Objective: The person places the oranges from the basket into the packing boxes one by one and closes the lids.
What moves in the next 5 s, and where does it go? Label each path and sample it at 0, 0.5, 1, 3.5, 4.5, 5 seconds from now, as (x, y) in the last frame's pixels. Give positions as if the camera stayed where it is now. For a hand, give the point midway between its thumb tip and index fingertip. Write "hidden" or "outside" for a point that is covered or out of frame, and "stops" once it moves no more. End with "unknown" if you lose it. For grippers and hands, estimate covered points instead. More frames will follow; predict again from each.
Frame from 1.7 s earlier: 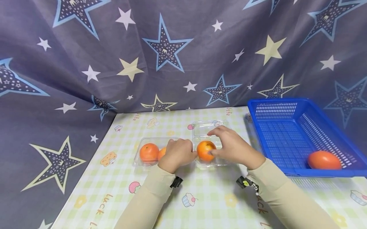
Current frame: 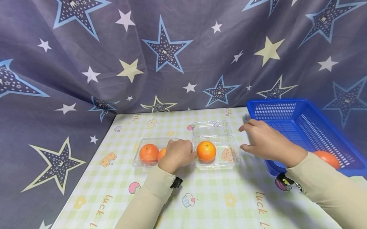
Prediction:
reddish orange: (326, 160) hidden hidden (314, 159) (302, 150) (294, 146)
right hand: (235, 139) (245, 136) (263, 142) (305, 159) (289, 147) (279, 143)

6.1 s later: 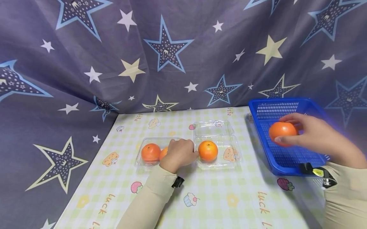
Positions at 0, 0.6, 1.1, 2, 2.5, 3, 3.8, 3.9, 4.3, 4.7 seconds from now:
reddish orange: (283, 134) (269, 131) (255, 132) (240, 138) (234, 140) (228, 143) (225, 147) stops
right hand: (270, 130) (256, 129) (243, 131) (231, 137) (226, 140) (220, 143) (217, 146) (216, 146) (216, 147) (216, 149)

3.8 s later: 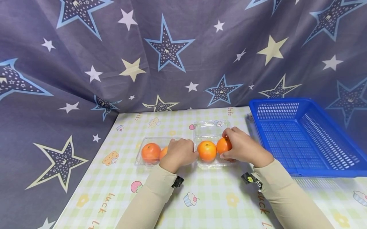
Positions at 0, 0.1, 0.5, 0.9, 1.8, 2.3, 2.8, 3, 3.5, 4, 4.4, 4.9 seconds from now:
left hand: (188, 155) (188, 155) (188, 155) (187, 154) (192, 135) (195, 130) (195, 131) (194, 129) (192, 128) (191, 126) stops
right hand: (217, 146) (217, 146) (216, 148) (216, 149) (215, 149) (217, 133) (221, 129) (222, 128) (226, 125) (225, 125) (225, 123) (233, 119)

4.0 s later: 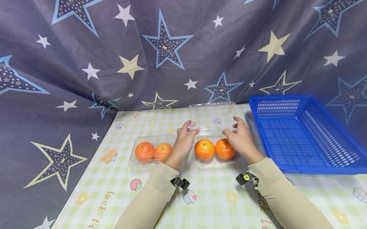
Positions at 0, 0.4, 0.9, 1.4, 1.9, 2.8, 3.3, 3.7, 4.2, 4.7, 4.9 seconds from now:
clear plastic clamshell box: (214, 139) (214, 140) (216, 144) (216, 148) stops
left hand: (190, 124) (190, 123) (187, 123) (189, 137) (191, 147) (190, 151) (191, 157) (192, 161) stops
right hand: (225, 123) (224, 121) (232, 117) (233, 133) (233, 143) (235, 151) (235, 158) stops

